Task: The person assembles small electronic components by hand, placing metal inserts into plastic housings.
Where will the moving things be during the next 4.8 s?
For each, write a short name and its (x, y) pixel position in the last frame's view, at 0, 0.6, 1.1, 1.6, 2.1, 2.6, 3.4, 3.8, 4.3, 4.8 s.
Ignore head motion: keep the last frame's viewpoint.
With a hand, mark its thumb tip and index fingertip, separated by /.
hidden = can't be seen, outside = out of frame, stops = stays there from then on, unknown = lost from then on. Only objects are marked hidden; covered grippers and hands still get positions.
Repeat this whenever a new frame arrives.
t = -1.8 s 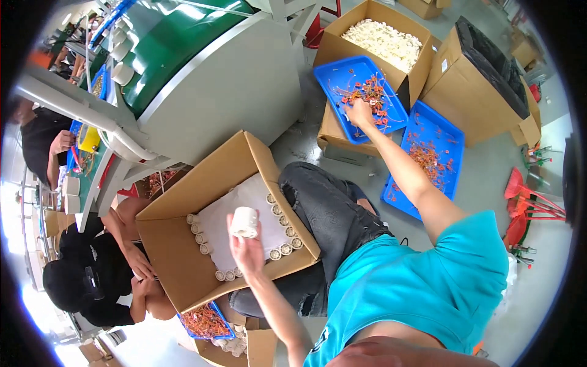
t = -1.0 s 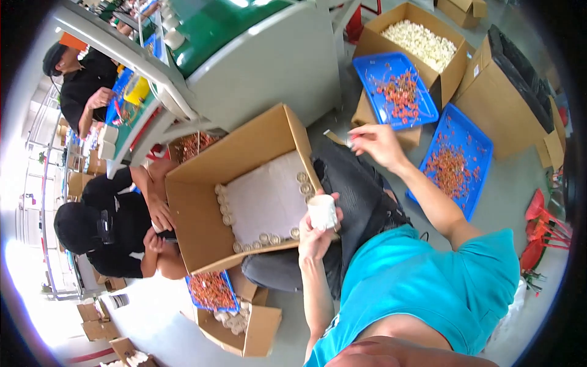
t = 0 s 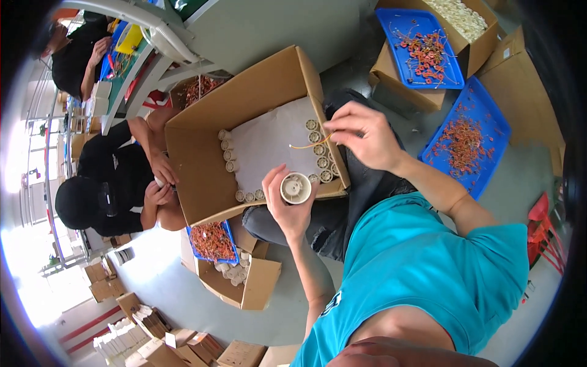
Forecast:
white cylindrical plastic housing: (295, 188) (291, 180) (291, 181) (303, 172) (305, 177) (304, 177) (312, 159) (313, 154) (299, 161) (300, 153)
red ring insert with wire: (316, 142) (312, 166) (314, 169) (312, 169) (305, 177) hidden hidden hidden hidden hidden
left hand: (316, 183)/(289, 171) (304, 174)/(275, 169) (308, 168)/(274, 180) (312, 171)/(289, 159) (312, 168)/(296, 159) (314, 164)/(295, 161) (313, 157)/(303, 145) (313, 156)/(305, 140) (308, 146)/(287, 145) (305, 143)/(291, 140)
right hand: (336, 140)/(328, 129) (335, 167)/(326, 155) (328, 169)/(322, 158) (315, 174)/(313, 163) (310, 182)/(308, 174) (308, 179)/(304, 174) (314, 165)/(309, 160) (315, 157)/(310, 152) (303, 161)/(298, 157) (301, 156)/(296, 152)

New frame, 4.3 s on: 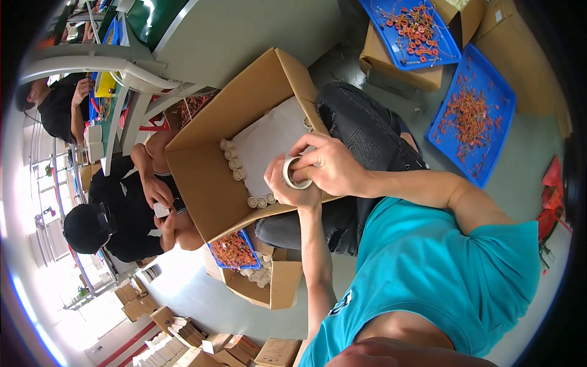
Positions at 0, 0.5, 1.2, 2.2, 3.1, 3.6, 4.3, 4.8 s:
white cylindrical plastic housing: (296, 172) (297, 163) (288, 174) (292, 168) (295, 169) (295, 173) (287, 157) (182, 41)
red ring insert with wire: hidden hidden hidden (292, 169) hidden hidden (287, 157) hidden
left hand: (304, 155)/(281, 159) (300, 151)/(285, 152) (294, 157)/(273, 164) (305, 159)/(267, 154) (302, 159)/(284, 156) (305, 161)/(286, 158) (302, 150)/(276, 140) (272, 164)/(256, 159)
right hand: (300, 172)/(294, 169) (298, 166)/(292, 164) (292, 177)/(286, 174) (299, 172)/(293, 168) (297, 171)/(293, 169) (300, 175)/(292, 175) (297, 168)/(288, 154) (187, 47)/(180, 24)

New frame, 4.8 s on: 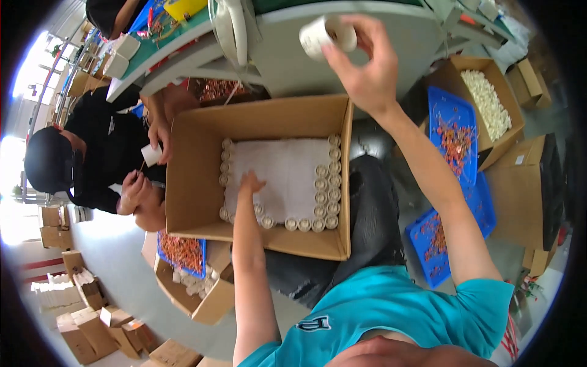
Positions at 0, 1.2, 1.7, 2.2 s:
white cylindrical plastic housing: (327, 37) outside stops
white cylindrical plastic housing: hidden (257, 149) (305, 229) (321, 235)
left hand: (265, 186)/(252, 172) (254, 159)/(257, 154) (315, 236)/(306, 212) (336, 244)/(329, 217)
right hand: (325, 46)/(339, 21) (439, 157)/(442, 151) (432, 130)/(430, 122) (481, 134)/(475, 125)

